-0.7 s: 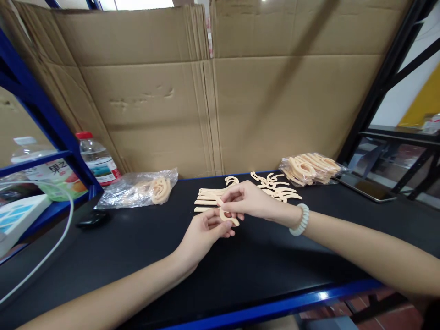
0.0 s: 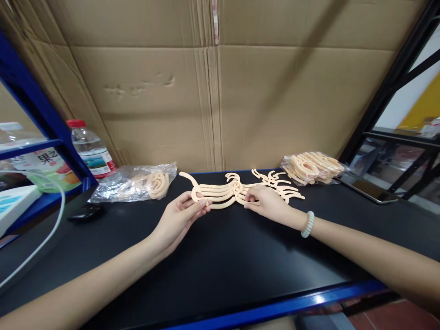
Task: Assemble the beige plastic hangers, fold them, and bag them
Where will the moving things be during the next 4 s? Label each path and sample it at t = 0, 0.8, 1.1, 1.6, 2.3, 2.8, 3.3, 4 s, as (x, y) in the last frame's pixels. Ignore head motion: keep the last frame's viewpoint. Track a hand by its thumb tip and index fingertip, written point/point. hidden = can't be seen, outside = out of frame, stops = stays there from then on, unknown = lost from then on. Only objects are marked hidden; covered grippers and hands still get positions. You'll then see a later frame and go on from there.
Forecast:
beige plastic hanger: (237, 197) (265, 190) (264, 195) (264, 199) (264, 202) (262, 204) (258, 203) (260, 187)
beige hanger end piece: (195, 192) (193, 199) (196, 204) (198, 206) (198, 207) (195, 208) (189, 208) (195, 206)
left hand: (209, 200)/(203, 200) (207, 204)/(203, 207) (210, 209)/(207, 210) (211, 214)/(207, 215) (214, 218)/(204, 217) (213, 218)/(202, 216) (210, 211)/(205, 212) (230, 257)/(241, 246)
right hand: (246, 205)/(249, 205) (266, 197)/(266, 198) (267, 201)/(263, 199) (267, 203)/(263, 201) (267, 208)/(263, 206) (267, 209)/(263, 206) (264, 211)/(263, 205) (263, 199)/(261, 189)

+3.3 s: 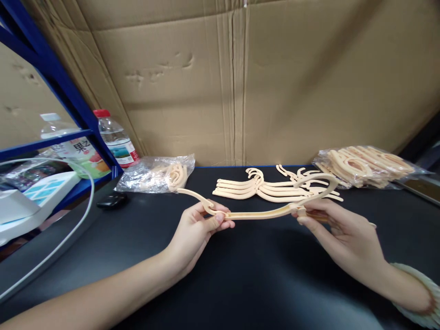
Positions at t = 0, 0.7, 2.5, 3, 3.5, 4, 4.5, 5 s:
beige plastic hanger: (294, 208) (293, 188) (265, 219) stops
beige plastic hanger: (258, 186) (258, 186) (258, 186) (258, 186) (258, 186) (258, 187) (258, 186) (253, 178)
beige hanger end piece: (208, 204) (214, 204) hidden (193, 238) stops
left hand: (233, 214)/(226, 213) (258, 275)/(273, 263) (245, 249)/(256, 230) (239, 200)/(243, 184) (239, 202)/(243, 188) (236, 203)/(242, 191) (242, 198)/(244, 181) (238, 191)/(244, 179)
right hand: (301, 219)/(300, 211) (299, 203)/(296, 190) unknown

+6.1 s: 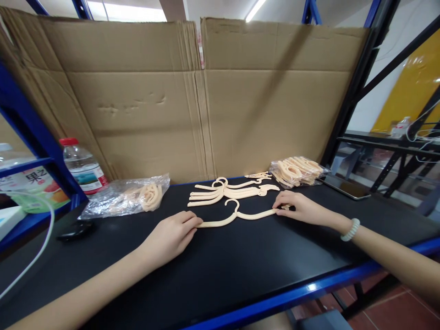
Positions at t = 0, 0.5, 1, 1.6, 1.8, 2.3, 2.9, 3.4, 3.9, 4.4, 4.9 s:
beige plastic hanger: (224, 194) (224, 194) (224, 194) (224, 194) (224, 194) (224, 194) (228, 188) (255, 198) (259, 205) (253, 209) (246, 212)
beige hanger end piece: hidden hidden hidden (226, 202) (208, 210) (168, 187) (169, 196) (178, 207) (182, 214) (184, 219) (176, 219)
left hand: (194, 227)/(203, 226) (234, 259)/(245, 255) (229, 258)/(241, 256) (222, 222)/(219, 211) (217, 215)/(212, 214) (184, 186)/(179, 191) (187, 198)/(182, 196) (191, 212)/(185, 213) (194, 216)/(188, 219) (200, 225)/(188, 227) (197, 218)/(185, 223)
right hand: (276, 208)/(274, 209) (260, 173)/(260, 169) (257, 172)/(257, 168) (224, 198)/(223, 202) (209, 212)/(210, 217) (241, 196)/(239, 198) (250, 186)/(248, 184) (259, 203)/(254, 205) (262, 207)/(255, 210) (260, 212)/(252, 214) (256, 218)/(252, 217)

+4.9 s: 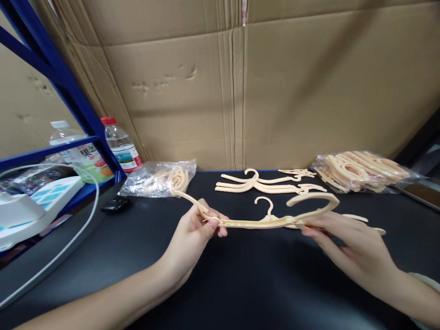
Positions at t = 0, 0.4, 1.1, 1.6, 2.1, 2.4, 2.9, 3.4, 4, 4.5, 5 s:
beige plastic hanger: (294, 221) (296, 194) (275, 211) (274, 218) (272, 217) (272, 218) (270, 211) stops
beige hanger end piece: (202, 210) (204, 216) (205, 241) (205, 223) (205, 226) (205, 224) (206, 217) stops
left hand: (228, 218)/(213, 221) (228, 215)/(221, 220) (259, 307)/(285, 276) (259, 309)/(271, 260) (254, 304)/(262, 259) (252, 291)/(257, 244) (244, 266)/(252, 225) (245, 262)/(256, 230) (248, 279)/(271, 263) (247, 284)/(271, 273) (250, 271)/(266, 255)
right hand: (307, 230)/(301, 228) (306, 215)/(302, 214) (294, 223)/(289, 227) (294, 230)/(288, 234) (295, 230)/(289, 230) (301, 235)/(289, 220) (296, 221)/(287, 215) (301, 205)/(294, 200) (298, 171)/(298, 168) (301, 162)/(302, 161) (300, 153)/(297, 152)

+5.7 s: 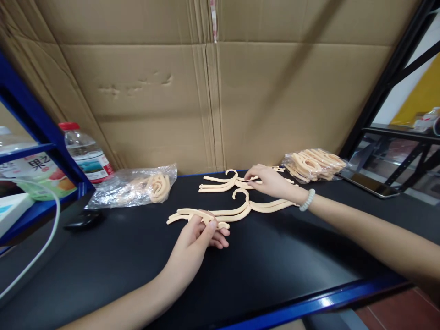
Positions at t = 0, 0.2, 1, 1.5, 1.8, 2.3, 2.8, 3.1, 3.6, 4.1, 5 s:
beige plastic hanger: (234, 184) (235, 184) (272, 191) (282, 197) (281, 199) (272, 200) (266, 202) (266, 204) (260, 196) (257, 185) (252, 209)
beige hanger end piece: (206, 218) (205, 218) (175, 199) (187, 201) (190, 201) (193, 206) (192, 209) (191, 209) (180, 209) (188, 219) (197, 223)
left hand: (222, 217)/(218, 225) (222, 219)/(218, 224) (196, 200)/(195, 203) (202, 206)/(204, 212) (204, 209)/(206, 216) (207, 212)/(205, 223) (212, 218)/(200, 225) (210, 219)/(197, 224) (205, 211)/(194, 218) (246, 290)/(268, 286) (236, 269)/(244, 239)
right hand: (248, 183)/(245, 184) (252, 186)/(254, 187) (278, 199)/(272, 197) (284, 203)/(278, 200) (284, 206)/(277, 201) (282, 206)/(275, 203) (284, 205)/(275, 203) (282, 209)/(273, 205) (279, 212)/(272, 207) (276, 205)/(270, 203) (280, 215)/(273, 212)

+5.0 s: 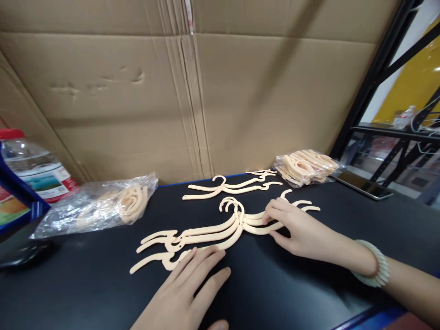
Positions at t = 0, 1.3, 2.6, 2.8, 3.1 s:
left hand: (222, 310)/(232, 266) (212, 291)/(233, 259) (212, 249)/(205, 256) (208, 251)/(199, 257) (206, 255)/(202, 259)
right hand: (274, 230)/(266, 227) (261, 167)/(261, 165) (223, 196)/(224, 200) (241, 187)/(238, 188) (239, 187)/(240, 189)

